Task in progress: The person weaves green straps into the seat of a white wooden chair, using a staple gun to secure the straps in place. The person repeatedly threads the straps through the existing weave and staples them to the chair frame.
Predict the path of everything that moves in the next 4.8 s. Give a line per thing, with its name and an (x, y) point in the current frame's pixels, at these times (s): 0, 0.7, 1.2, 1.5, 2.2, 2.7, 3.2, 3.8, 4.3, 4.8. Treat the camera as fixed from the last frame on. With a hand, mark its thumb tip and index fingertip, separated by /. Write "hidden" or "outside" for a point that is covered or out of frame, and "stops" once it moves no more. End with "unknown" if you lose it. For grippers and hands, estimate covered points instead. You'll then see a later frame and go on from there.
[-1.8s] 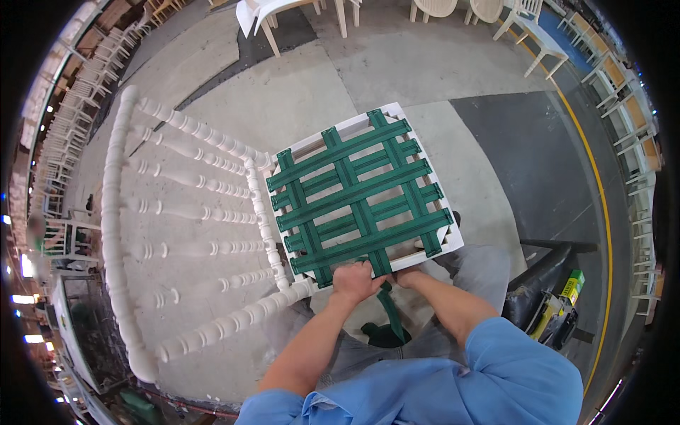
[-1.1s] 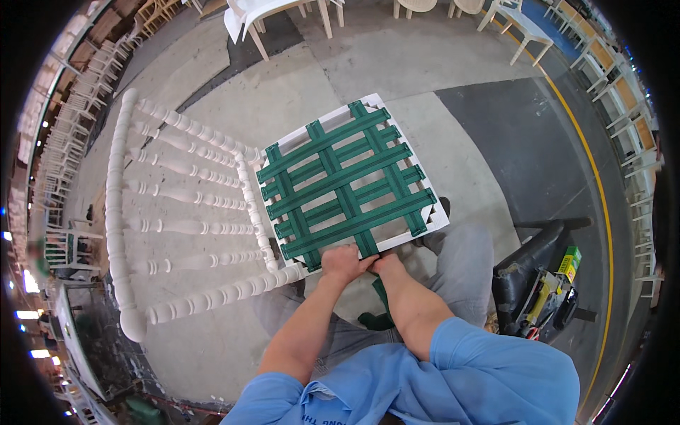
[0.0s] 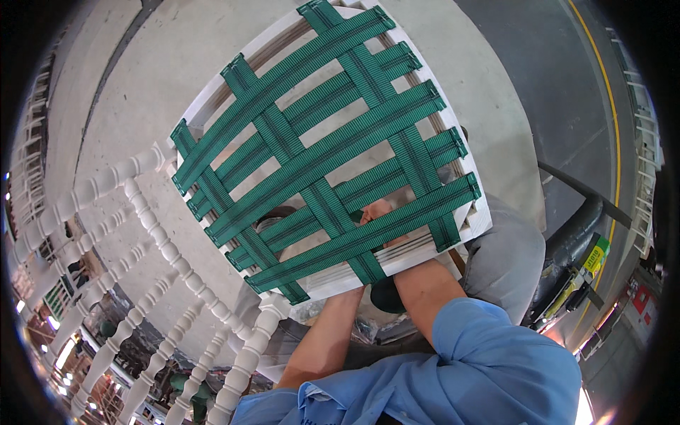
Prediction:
long green webbing strap: (385, 292) (384, 291) (383, 288) (385, 298) (389, 318) (390, 318) (386, 305) (357, 322) (354, 310) (354, 312)
yellow pneumatic staple gun: (567, 291) (567, 291) (565, 300) (569, 303) (428, 290) (421, 283) (432, 304) (432, 304) (417, 295) (405, 309)
left hand: (350, 231)/(363, 239) (361, 209)/(372, 214) (369, 212)/(376, 217) (373, 209)/(383, 215) (377, 206)/(381, 218) (380, 204)/(382, 215) (396, 221)/(410, 223) (344, 270)/(360, 262) (347, 234)/(362, 237) (348, 234)/(364, 233)
right hand: (388, 194)/(375, 194) (396, 280)/(399, 278) (557, 296)/(555, 299) (560, 309)/(568, 300) (392, 305)/(403, 294) (384, 296)/(396, 290) (400, 309)/(406, 300) (398, 308)/(410, 293) (383, 298)/(399, 283) (375, 307)/(391, 291)

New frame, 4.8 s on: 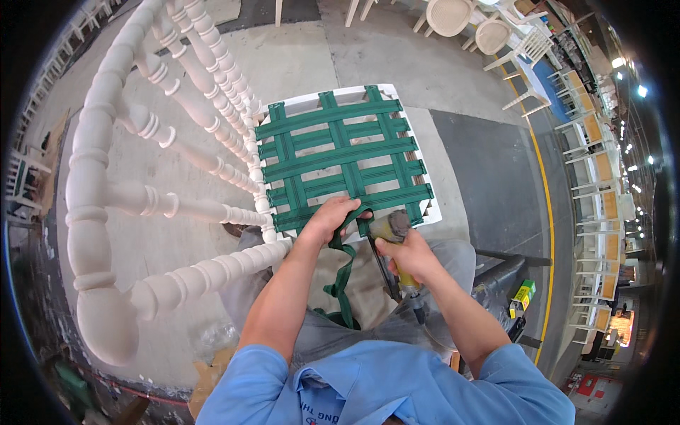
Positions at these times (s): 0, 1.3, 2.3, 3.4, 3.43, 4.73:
long green webbing strap: (343, 274) (348, 267) (355, 269) (336, 272) (344, 271) (340, 242)
yellow pneumatic staple gun: (395, 246) (503, 312) (503, 312) (503, 312) (503, 312) hidden
red-and-white-handled scissors: hidden (484, 350) (405, 256) (525, 297) (531, 304) hidden
left hand: (361, 198)/(367, 206) (354, 226)/(329, 211) (347, 221)/(348, 234) (303, 235)/(304, 218) (302, 233)/(301, 218) (324, 211)/(319, 199)
right hand: (376, 241)/(382, 241) (478, 343)/(499, 335) (398, 265)/(394, 242) (509, 294)/(517, 292) (507, 303)/(515, 301) (314, 184)/(312, 193)

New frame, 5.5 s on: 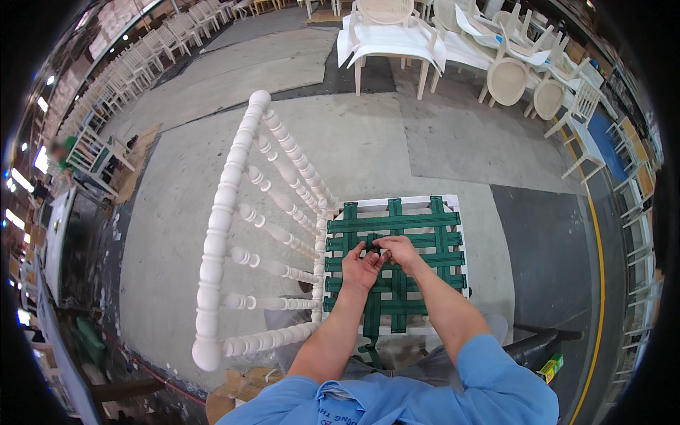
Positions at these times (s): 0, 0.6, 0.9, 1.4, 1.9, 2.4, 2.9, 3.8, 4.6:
long green webbing strap: (373, 313) (375, 308) (376, 310) (372, 303) (375, 299) (374, 298) (375, 306) (385, 309) (376, 310)
yellow pneumatic staple gun: hidden hidden hidden hidden hidden hidden hidden (534, 394) (542, 342)
left hand: (357, 245)/(364, 239) (358, 234)/(363, 226) (368, 243)/(370, 237) (365, 218)/(361, 214) (370, 214)/(372, 217) (371, 218)/(368, 211) (375, 221)/(372, 208) (374, 217)/(367, 200) (377, 216)/(369, 201)
right hand: (378, 239)/(372, 241) (378, 234)/(383, 236) (383, 225)/(384, 228) (380, 218)/(379, 221) (380, 214)/(381, 209) (382, 215)/(382, 213) (375, 201)/(377, 202) (523, 375)/(526, 375) (536, 339)/(543, 331)

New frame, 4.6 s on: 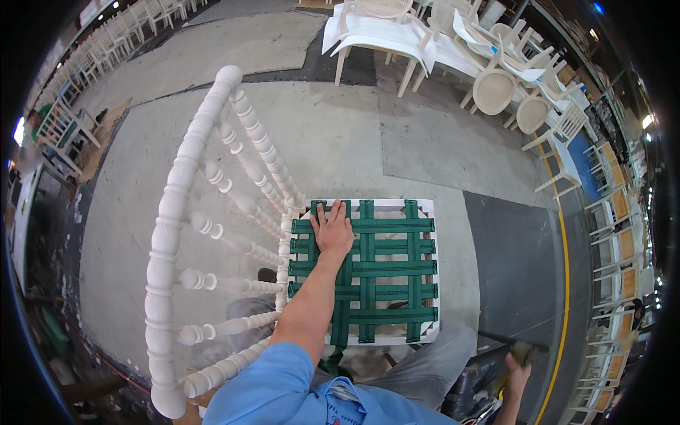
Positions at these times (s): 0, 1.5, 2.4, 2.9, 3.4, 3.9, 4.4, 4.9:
white wooden chair: (310, 270) (310, 270) (310, 270) (310, 270) (319, 254) (313, 259) (316, 257) (319, 259)
long green webbing strap: (341, 319) (353, 290) (355, 288) (341, 333) (338, 341) (337, 342) (346, 348) (347, 354)
yellow pneumatic staple gun: (517, 363) (350, 209) (361, 214) (466, 284) (518, 399) (491, 391) (474, 412) (474, 412)
left hand: (346, 218)/(339, 200) (340, 224)/(339, 208) (339, 221)/(339, 211) (347, 265)/(350, 256) (334, 317)/(319, 325) (340, 317)/(328, 315) (346, 314)/(334, 308) (350, 342)/(349, 343)
right hand: (505, 353)/(512, 345) (341, 196)/(346, 203) (350, 199)/(356, 206) (465, 256)/(461, 258) (522, 376)/(516, 377) (494, 381)/(491, 383) (499, 374)/(499, 369) (359, 339)/(358, 338)

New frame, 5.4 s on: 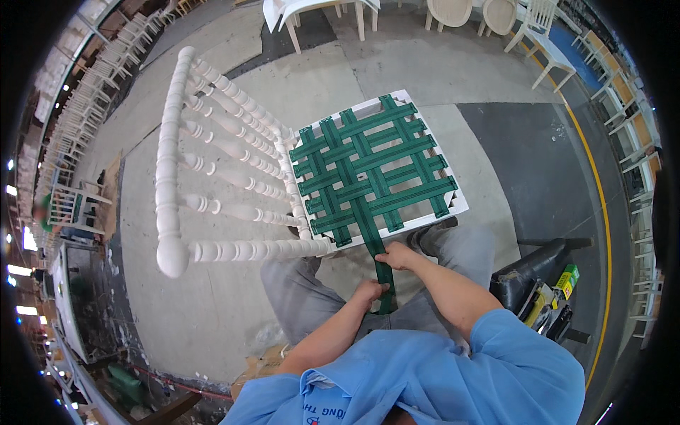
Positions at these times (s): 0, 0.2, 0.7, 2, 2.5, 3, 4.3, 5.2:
long green webbing strap: (384, 274) (387, 284) (388, 280) (376, 288) (380, 289) (391, 276) (384, 308) (382, 308)
yellow pneumatic staple gun: (541, 306) (541, 306) (541, 306) (541, 306) (541, 306) (541, 306) (402, 247) (399, 251)
left hand: (393, 282)/(389, 284) (384, 259)/(386, 265) (377, 234)/(391, 242) (360, 248)/(370, 247) (362, 240)/(368, 237) (370, 223)/(372, 223) stops
right hand: (374, 259)/(383, 256) (379, 263)/(386, 257) (388, 252)/(390, 250) (381, 227)/(375, 227) (385, 238)/(377, 239) (496, 261)/(494, 261) (384, 242)/(395, 244) (382, 245)/(391, 248)

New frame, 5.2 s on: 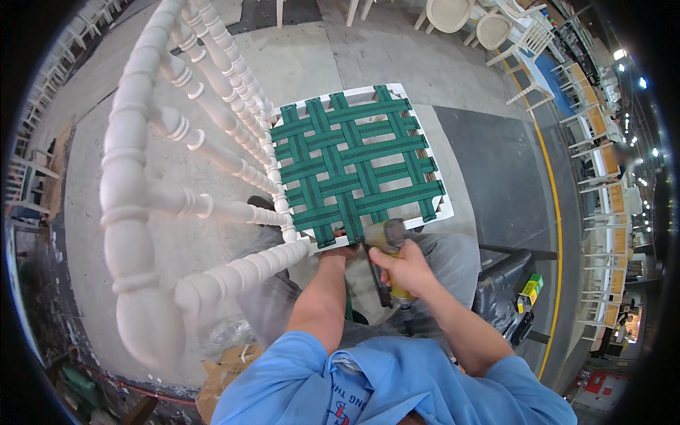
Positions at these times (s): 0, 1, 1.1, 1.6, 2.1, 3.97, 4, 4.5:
long green webbing strap: (352, 310) (341, 273) (340, 272) (331, 273) (331, 277) (342, 273) stops
yellow pneumatic staple gun: (391, 258) (395, 250) (392, 250) (382, 250) (424, 251) (542, 292) stops
red-and-white-handled scissors: hidden hidden hidden hidden hidden (452, 264) (441, 264) (388, 254)
left hand: (336, 223)/(347, 219) (343, 204)/(352, 213) (343, 204)/(354, 212) (339, 202)/(351, 210) (341, 204)/(350, 212) (331, 234)/(334, 240) stops
right hand: (370, 251)/(377, 253) (374, 242)/(378, 242) (372, 241)/(377, 242) (362, 244)/(371, 244) (411, 241)/(410, 243) (444, 275)/(450, 250) (433, 275)/(438, 250) (376, 256)/(370, 241)

